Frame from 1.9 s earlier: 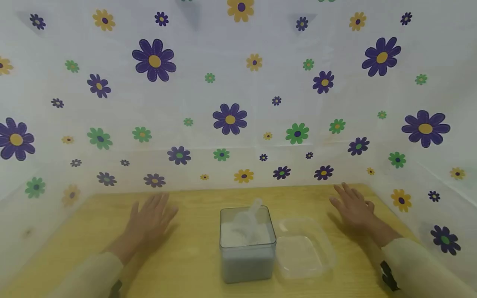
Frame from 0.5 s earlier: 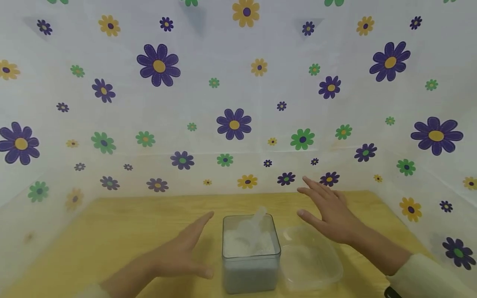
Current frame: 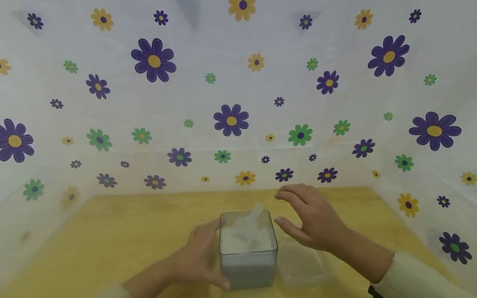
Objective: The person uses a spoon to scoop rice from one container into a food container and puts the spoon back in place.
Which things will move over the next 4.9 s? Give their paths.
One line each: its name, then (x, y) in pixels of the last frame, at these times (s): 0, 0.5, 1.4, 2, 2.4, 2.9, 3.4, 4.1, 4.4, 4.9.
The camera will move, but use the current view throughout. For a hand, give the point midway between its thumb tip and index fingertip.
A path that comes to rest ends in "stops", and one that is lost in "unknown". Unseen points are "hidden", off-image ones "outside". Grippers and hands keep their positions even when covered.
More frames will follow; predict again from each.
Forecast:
translucent plastic scoop: (249, 223) (248, 225) (246, 224) (253, 222) (254, 218) (256, 227) (259, 228) stops
right hand: (265, 204) (243, 214) (251, 215) (248, 219) (250, 212) (253, 221) (253, 223) stops

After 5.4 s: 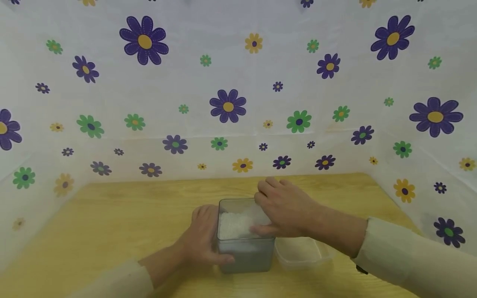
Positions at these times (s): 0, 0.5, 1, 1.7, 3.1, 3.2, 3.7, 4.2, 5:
translucent plastic scoop: (255, 218) (255, 217) (254, 216) (252, 208) (302, 211) (301, 215) (299, 220) (294, 225) (276, 218)
tall square gray rice container: (246, 237) (246, 237) (246, 237) (246, 237) (246, 237) (246, 237) (246, 237) (246, 237) (231, 222)
shallow clear food container: (303, 246) (303, 246) (303, 246) (303, 246) (303, 246) (303, 246) (303, 246) (303, 246) (285, 228)
left hand: (225, 226) (224, 226) (226, 225) (225, 225) (226, 225) (225, 226) (226, 226) (225, 225) (213, 216)
right hand: (249, 212) (248, 211) (247, 210) (255, 201) (300, 207) (299, 211) (294, 215) (288, 220) (268, 208)

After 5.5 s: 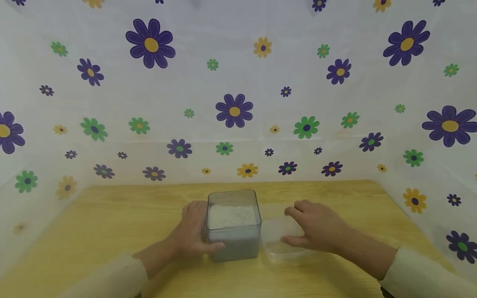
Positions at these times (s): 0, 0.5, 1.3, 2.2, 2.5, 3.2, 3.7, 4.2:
translucent plastic scoop: (282, 229) (281, 229) (252, 195) (248, 207) (248, 205) (242, 207) (244, 210) (239, 210)
right hand: (273, 222) (276, 221) (250, 191) (240, 206) (240, 202) (234, 203) stops

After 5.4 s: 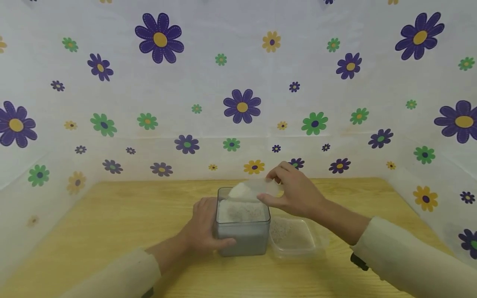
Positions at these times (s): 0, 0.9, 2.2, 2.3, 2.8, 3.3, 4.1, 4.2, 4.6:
translucent plastic scoop: (251, 191) (312, 190) (334, 205) (334, 205) (330, 207) (316, 187) (257, 195) (256, 195) (250, 200)
right hand: (255, 187) (309, 189) (326, 202) (326, 202) (321, 204) (308, 185) (254, 192) (252, 193) (244, 196)

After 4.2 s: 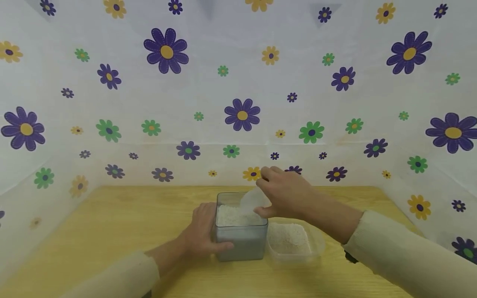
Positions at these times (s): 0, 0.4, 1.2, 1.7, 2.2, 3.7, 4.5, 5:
translucent plastic scoop: (255, 199) (248, 204) (244, 209) (243, 208) (245, 203) (299, 200) (304, 230) (305, 231)
right hand: (251, 198) (243, 200) (237, 206) (237, 203) (244, 199) (298, 198) (297, 223) (298, 221)

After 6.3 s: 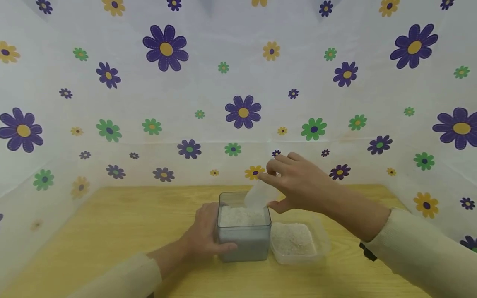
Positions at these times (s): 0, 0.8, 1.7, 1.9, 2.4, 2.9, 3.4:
translucent plastic scoop: (260, 195) (255, 215) (250, 205) (251, 201) (256, 192) (277, 183) (308, 187)
right hand: (256, 192) (246, 213) (247, 199) (249, 195) (258, 188) (280, 180) (308, 186)

